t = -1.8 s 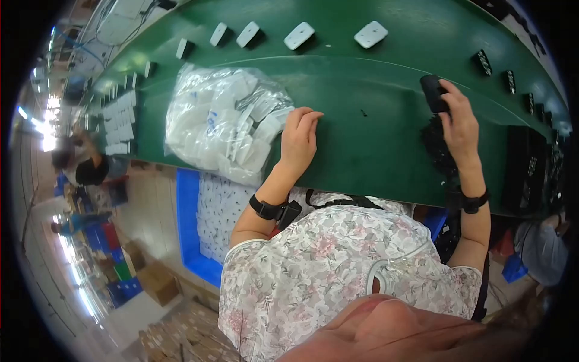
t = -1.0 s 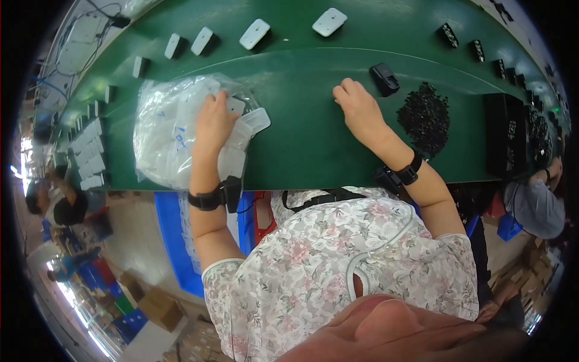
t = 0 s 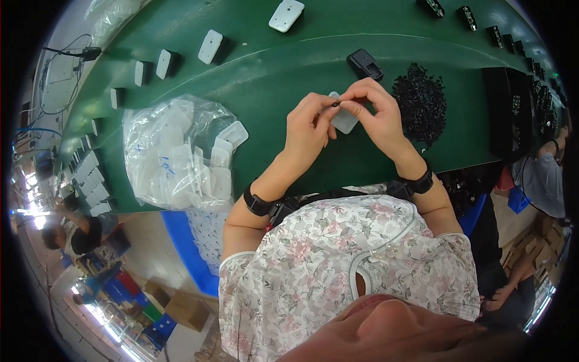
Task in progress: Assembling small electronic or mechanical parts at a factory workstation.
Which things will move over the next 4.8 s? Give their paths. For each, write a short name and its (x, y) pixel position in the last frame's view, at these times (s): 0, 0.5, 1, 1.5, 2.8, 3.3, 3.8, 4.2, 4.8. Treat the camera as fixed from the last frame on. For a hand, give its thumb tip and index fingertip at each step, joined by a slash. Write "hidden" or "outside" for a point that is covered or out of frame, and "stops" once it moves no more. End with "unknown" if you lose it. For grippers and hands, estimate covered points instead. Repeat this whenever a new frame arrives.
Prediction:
black charger housing: (365, 65) (365, 65) (365, 65) (365, 65) (305, 102) (305, 89) (341, 68) (337, 11) (317, 21)
white plastic cover: (343, 115) (334, 91) (331, 97) (347, 114) hidden hidden (346, 76) (334, 2) (311, 15)
left hand: (334, 110)/(336, 107) (329, 103)/(332, 99) (330, 103)/(330, 102) (330, 110)/(334, 111) (283, 121)/(298, 96) (300, 100)/(290, 80) (324, 73)/(321, 61) (320, 3)/(309, 7) (285, 126)/(274, 123)
right hand: (346, 103)/(348, 100) (345, 99)/(350, 96) (336, 106)/(342, 101) (338, 115)/(351, 109) (322, 105)/(306, 90) (314, 82)/(299, 66) (342, 82)/(339, 55) (442, 68)/(445, 63) (435, 81)/(439, 79)

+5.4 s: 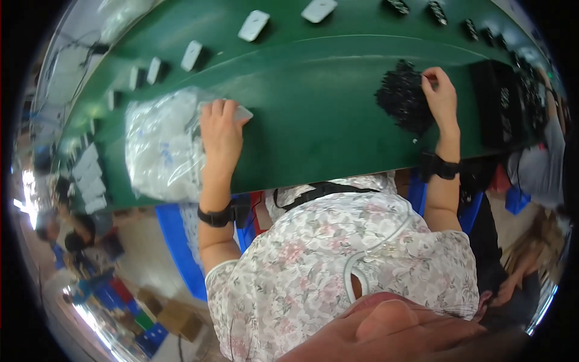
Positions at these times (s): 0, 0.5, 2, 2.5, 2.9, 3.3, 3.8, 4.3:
white plastic cover: (239, 113) (329, 99) (330, 100) (325, 92) (329, 91) (330, 94) stops
small black plastic pin: hidden (399, 75) (334, 83) (323, 92) (324, 96) hidden hidden hidden
left hand: (242, 116)/(236, 106) (319, 92)/(319, 88) (326, 108)/(325, 111) (323, 98)/(322, 91) (322, 100)/(322, 98) (322, 100)/(324, 99) (322, 104)/(324, 101) (326, 107)/(325, 103)
right hand: (425, 77)/(427, 74) (405, 78)/(402, 73) (344, 86)/(347, 80) (331, 96)/(335, 93) (331, 98)/(335, 98) (339, 101)/(342, 96) (339, 108)/(342, 102) (334, 104)/(337, 104)

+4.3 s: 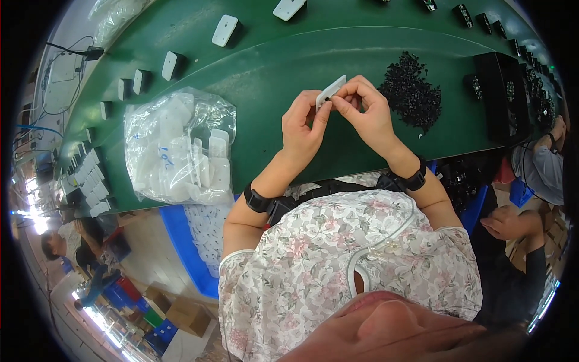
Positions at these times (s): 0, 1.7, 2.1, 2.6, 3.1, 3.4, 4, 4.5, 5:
white plastic cover: (331, 91) (311, 80) (320, 88) (317, 84) (314, 79) (337, 80) (331, 1) (314, 2) (314, 2)
black charger housing: hidden (366, 38) (329, 74) (313, 87) (309, 69) (333, 71) (335, 9) (320, 10) (320, 10)
left hand: (327, 103)/(325, 99) (300, 103)/(292, 77) (296, 99)/(302, 73) (296, 107)/(310, 85) (308, 81)/(303, 69) (320, 79)/(317, 73) (320, 5)/(316, 12) (281, 97)/(268, 98) (255, 117)/(238, 102)
right hand: (335, 100)/(338, 100) (354, 48)/(355, 29) (342, 79)/(333, 59) (330, 95)/(316, 78) (327, 73)/(314, 57) (339, 80)/(331, 59) (413, 73)/(417, 59) (411, 71)/(415, 68) (404, 71)/(405, 67)

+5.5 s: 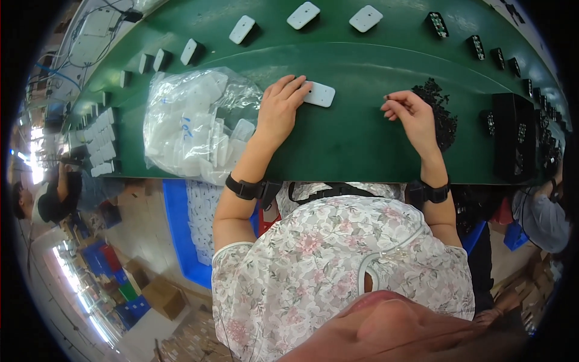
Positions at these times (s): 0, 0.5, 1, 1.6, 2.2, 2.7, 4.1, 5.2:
white plastic cover: (318, 94) (361, 109) (367, 102) (368, 96) (362, 96) (361, 93) hidden (360, 88)
small black plastic pin: (385, 97) (367, 100) (365, 98) (362, 103) (360, 100) (353, 95) hidden hidden
left hand: (293, 101)/(307, 82) (348, 103)/(364, 91) (358, 104)/(360, 90) (358, 109)/(361, 103) (354, 103)/(353, 100) (338, 91)/(345, 88) (330, 91)/(347, 68) (351, 92)/(347, 78)
right hand: (391, 101)/(387, 98) (371, 106)/(368, 107) (375, 104)/(377, 98) (371, 105)/(377, 105) (372, 101)/(381, 93) (364, 101)/(373, 90) (372, 91)/(368, 71) (367, 91)/(364, 68)

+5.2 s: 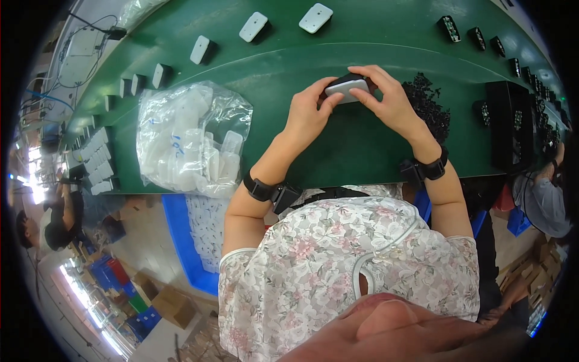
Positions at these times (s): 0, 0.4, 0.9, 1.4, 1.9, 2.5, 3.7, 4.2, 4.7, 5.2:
white plastic cover: (346, 91) (305, 51) (365, 15) (352, 16) stops
black charger housing: (345, 81) (358, 49) (368, 24) (356, 24) stops
white plastic cover: hidden hidden hidden hidden hidden (251, 98) (344, 99) (350, 100) stops
left hand: (339, 94)/(334, 80) (300, 59)/(299, 57) (360, 15)/(361, 24) (374, 67)/(356, 57) (216, 120)/(212, 111) (249, 111)/(239, 99) (332, 101)/(330, 92) (340, 106)/(343, 102) (344, 107)/(346, 104) (345, 108)/(343, 108)
right hand: (355, 92)/(351, 69) (361, 76)/(360, 55) (458, 87)/(456, 79) (426, 107)/(431, 104) (428, 92)/(434, 95) (423, 89)/(420, 82) (361, 102)/(364, 100) (358, 107)/(364, 104) stops

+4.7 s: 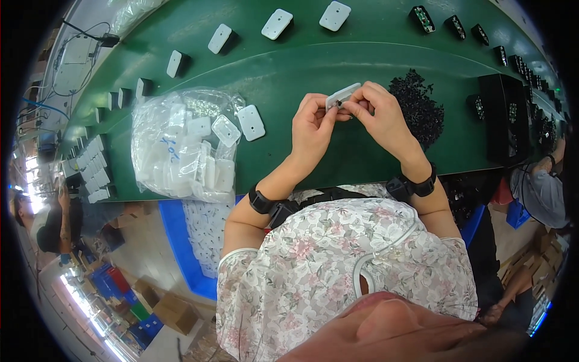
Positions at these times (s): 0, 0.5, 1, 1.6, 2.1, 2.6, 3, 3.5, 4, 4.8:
white plastic cover: (343, 96) (342, 98) (350, 112) (305, 95) (327, 89) (327, 89) (327, 89) (326, 88) (361, 82) (365, 19)
small black plastic pin: (339, 103) hidden hidden (294, 95) (321, 89) hidden hidden hidden hidden hidden
black charger housing: (476, 107) (476, 107) (476, 107) (472, 103) (374, 65) (328, 98) (326, 100) (331, 80) (354, 75) (365, 28)
left hand: (335, 106)/(337, 103) (336, 108)/(335, 108) (338, 115)/(337, 117) (288, 77)/(288, 74) (309, 105)/(305, 82) (301, 107)/(315, 83) (300, 112)/(320, 92) (323, 94)/(319, 76) (348, 84)/(342, 79) (356, 20)/(342, 26)
right hand: (349, 103)/(355, 104) (346, 105)/(354, 104) (346, 117)/(357, 110) (464, 100)/(475, 83) (372, 74)/(375, 52) (343, 108)/(333, 86) (341, 111)/(329, 88) (344, 85)/(334, 64) (362, 83)/(356, 64) (415, 108)/(421, 95)

